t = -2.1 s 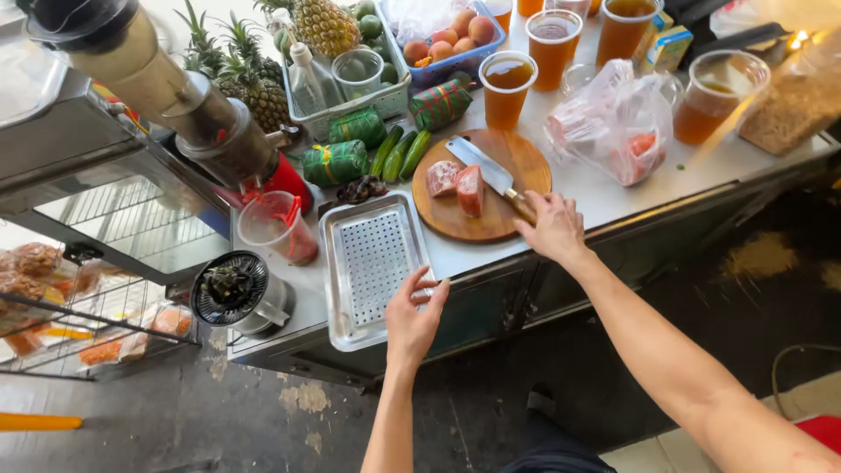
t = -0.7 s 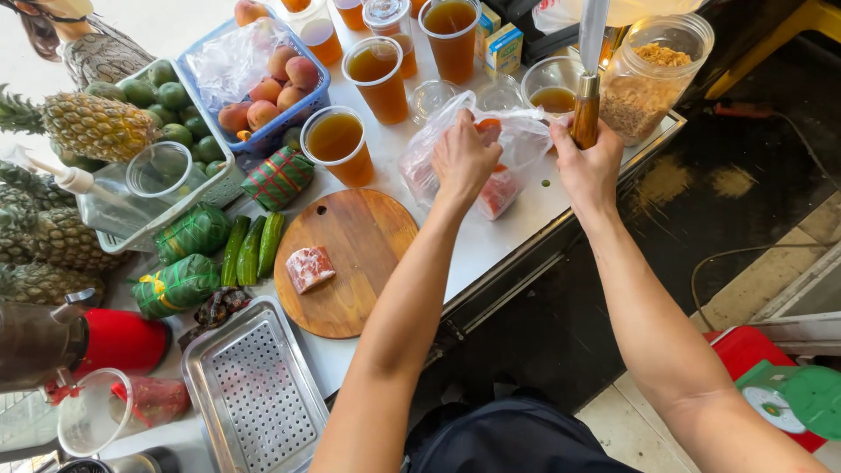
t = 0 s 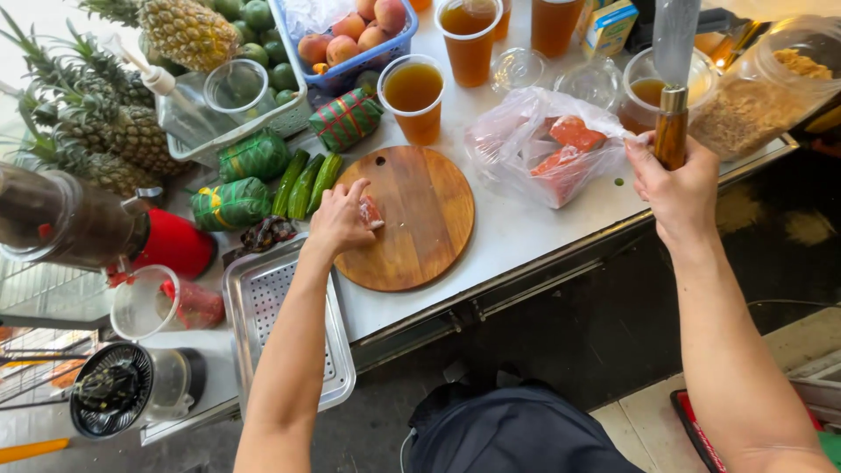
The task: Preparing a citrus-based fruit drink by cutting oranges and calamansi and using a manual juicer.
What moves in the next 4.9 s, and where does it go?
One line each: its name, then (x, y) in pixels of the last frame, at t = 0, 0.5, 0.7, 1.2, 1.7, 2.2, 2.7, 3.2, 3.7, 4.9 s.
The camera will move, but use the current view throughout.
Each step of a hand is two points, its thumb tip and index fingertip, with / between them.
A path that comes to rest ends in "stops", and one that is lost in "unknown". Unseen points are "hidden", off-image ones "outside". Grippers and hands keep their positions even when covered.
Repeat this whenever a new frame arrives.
knife with wooden handle: (674, 81) (708, 78) (686, 85) (439, 203) (507, 211) (535, 141) (543, 121) (556, 145) stops
pink and white piece of cured meat: (369, 212) (572, 133) (561, 142) (536, 162) (536, 162) hidden hidden hidden hidden hidden
plastic bag of meat: (545, 147) (568, 147) (560, 149) (545, 155) (545, 155) (525, 158) (530, 162) (518, 161) stops
dark patterned cloth: (263, 236) (263, 236) (263, 236) (257, 240) (201, 229) (334, 219) (356, 218) (365, 196) (358, 202) (353, 194)
plastic cup of tea: (413, 100) (413, 100) (413, 100) (413, 100) (413, 100) (413, 100) (413, 100) (413, 100) (398, 108) outside
left hand: (365, 233)/(364, 181) (573, 152)/(572, 112) (557, 159)/(535, 134) (267, 244)/(248, 255) (190, 241)/(178, 241) (326, 219)/(316, 196) (356, 188)/(350, 168) (351, 175)/(340, 160) (346, 202)/(331, 192) (352, 207)/(335, 197)
right hand: (630, 146)/(638, 148) (656, 153)/(663, 152) (644, 154)/(656, 157) (471, 245)/(491, 225) (516, 272)/(523, 261) (535, 193)/(548, 162) (558, 168)/(562, 140) (417, 153)/(368, 81) (408, 119)/(361, 73) outside

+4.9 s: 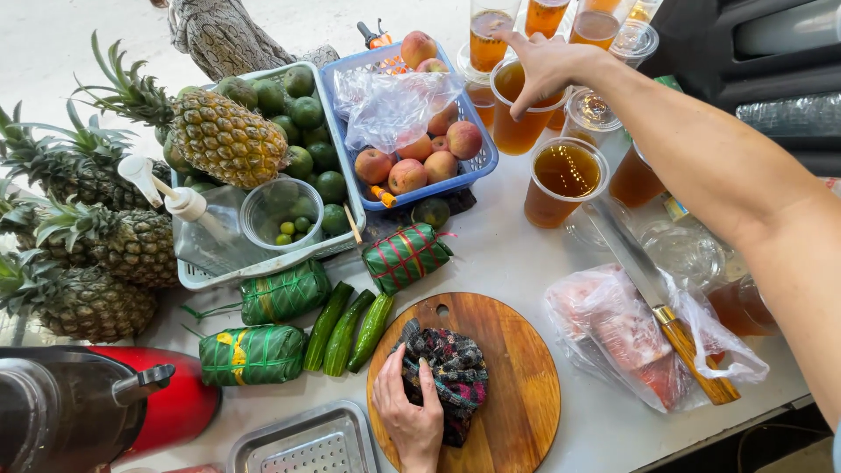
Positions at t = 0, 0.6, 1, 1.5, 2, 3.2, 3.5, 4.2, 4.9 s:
dark patterned cloth: (447, 374) (446, 373) (448, 376) (442, 371) (483, 330) (531, 286) stops
plastic cup of tea: (522, 108) (521, 126) (519, 128) (519, 138) stops
leaf-wrapped roll with red string: (406, 256) (406, 256) (406, 256) (406, 256) (406, 256) (401, 269) (475, 228) (483, 231) (492, 234)
left hand: (426, 368)/(403, 350) (426, 369)/(402, 350) (428, 369)/(406, 350) (445, 392)/(435, 369) outside/(369, 464) (396, 431)/(390, 407) (406, 416)/(405, 399) (404, 384)/(404, 368) (440, 383)/(418, 339)
right hand: (517, 119)/(494, 31) (512, 136)/(498, 55) (509, 146)/(495, 65) (472, 218)/(424, 159) (477, 359)/(467, 317) (419, 285)/(402, 237) (468, 258)/(499, 212) (357, 186)/(353, 178) (449, 406)/(427, 350)

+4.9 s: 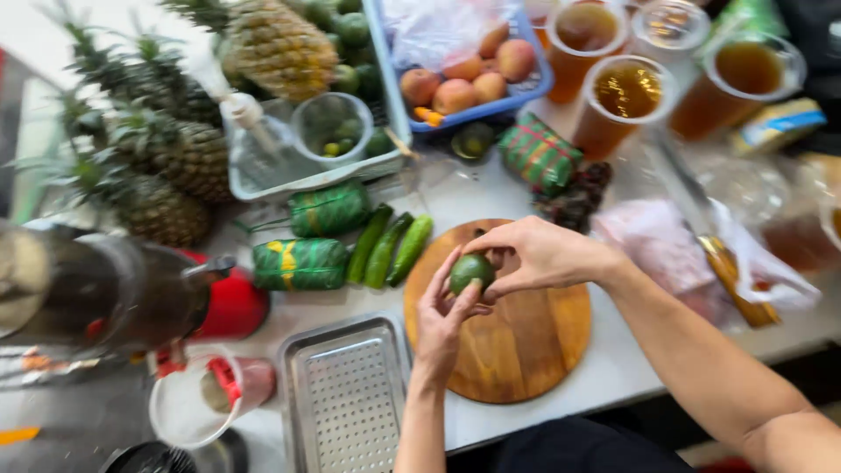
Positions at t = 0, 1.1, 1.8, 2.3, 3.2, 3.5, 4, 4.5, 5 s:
knife with wooden handle: (703, 234) (703, 239) (744, 258) (504, 305) (490, 284) (498, 300) (533, 314) (494, 307) (508, 302)
green orange (whole, then half): (470, 275) (478, 292) (483, 291) (493, 287) (495, 290) (496, 290) (475, 293) (509, 257) (509, 257)
left hand: (478, 285)/(457, 247) (479, 320)/(465, 276) (487, 321)/(468, 278) (495, 312)/(477, 278) (496, 315)/(478, 278) (496, 316)/(478, 279) (472, 316)/(456, 279) (354, 99)/(351, 80) (352, 68)/(348, 69)
right hand: (488, 301)/(468, 252) (738, 305)/(734, 238) (724, 325)/(734, 302) (535, 371)/(526, 343) (512, 344)/(508, 323) (523, 363)/(520, 346) (557, 380)/(552, 358) (549, 366)/(535, 340) (563, 352)/(551, 329)

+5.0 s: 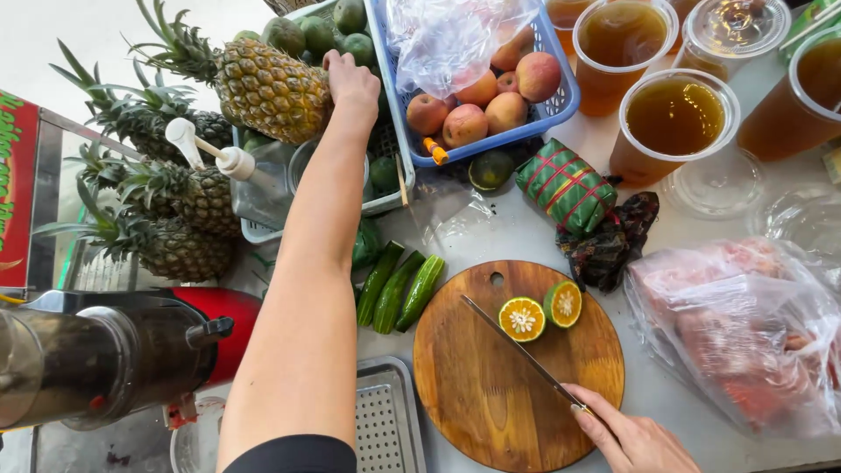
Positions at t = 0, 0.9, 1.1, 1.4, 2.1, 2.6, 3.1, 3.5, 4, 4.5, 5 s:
knife with wooden handle: (526, 355) (509, 368) (493, 384) (507, 420) (489, 390) (495, 400) (519, 379) (524, 378) (490, 363) (479, 383) (498, 417)
green orange (whole, then half): hidden (497, 369) (488, 366) (487, 366) (474, 368) (513, 346) stops
left hand: (362, 91)/(359, 92) (500, 396)/(480, 352) (493, 393)/(470, 351) (490, 394)/(466, 351) (470, 396)/(452, 354) (386, 275)/(382, 249) (357, 67)/(356, 49) (373, 73)/(360, 36) (494, 395)/(467, 346) (481, 393)/(459, 354) (481, 396)/(457, 356)
right hand: (586, 421)/(576, 388) (543, 448)/(535, 409) (528, 472)/(522, 427) outside/(536, 470) (514, 469)/(512, 430) outside/(546, 445) (578, 431)/(568, 401) (587, 437)/(573, 405) (530, 444)/(521, 405) outside/(513, 427) outside/(529, 467)

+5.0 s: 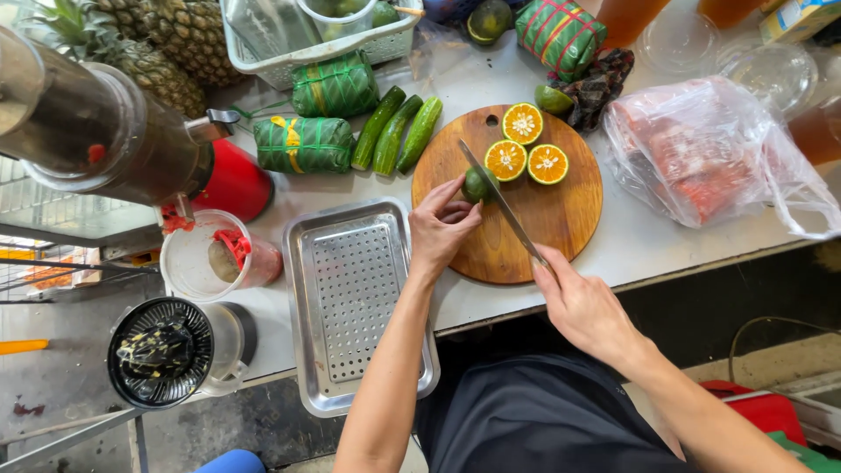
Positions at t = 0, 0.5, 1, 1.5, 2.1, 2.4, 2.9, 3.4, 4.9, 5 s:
knife with wooden handle: (503, 206) (485, 185) (483, 214) (493, 204) (497, 194) (489, 193) (474, 196) (488, 219) (604, 161) (603, 167)
green orange (whole, then half): (478, 184) (471, 191) (472, 164) stops
green orange (whole, then half): hidden hidden hidden hidden outside (467, 206) (468, 204) (469, 205) (441, 210) (441, 210)
left hand: (481, 206)/(460, 173) (472, 213)/(450, 177) outside (382, 27)/(373, 5) outside (483, 223)/(459, 187) (474, 227)/(448, 198) (470, 229)/(449, 200) (496, 86)/(474, 54) (504, 57)/(472, 27)
right hand: (539, 270)/(527, 252) (515, 240)/(504, 227) (544, 258)/(524, 246) (550, 239)/(534, 227) (548, 236)/(533, 219) (531, 248)/(516, 229) (512, 263)/(501, 242) (522, 281)/(511, 262) (614, 242)/(623, 198) (613, 246)/(623, 200)

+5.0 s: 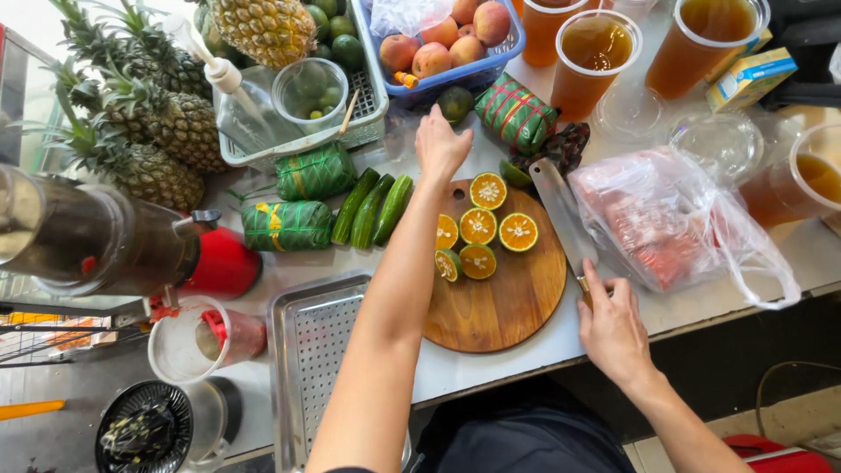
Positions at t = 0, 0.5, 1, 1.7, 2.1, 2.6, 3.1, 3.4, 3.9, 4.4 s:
knife with wooden handle: (565, 230) (572, 231) (576, 247) (576, 247) hidden hidden hidden hidden hidden hidden
green orange half: (515, 173) (515, 173) (517, 175) (412, 270) outside outside outside outside outside outside
dark green orange with yellow patch: (456, 104) (448, 144) (446, 199) stops
left hand: (468, 133)/(438, 108) (461, 165)/(437, 130) (515, 187)/(504, 169) (436, 297)/(368, 264) outside outside outside outside (190, 470)/outside (194, 467)/outside
right hand: (581, 307)/(587, 262) (590, 299)/(609, 245) (575, 253)/(568, 203) (415, 225)/(390, 239) outside (98, 468)/(114, 466) (85, 471)/(114, 462) (80, 467)/(108, 463) (94, 465)/(111, 462) (84, 469)/(106, 469)

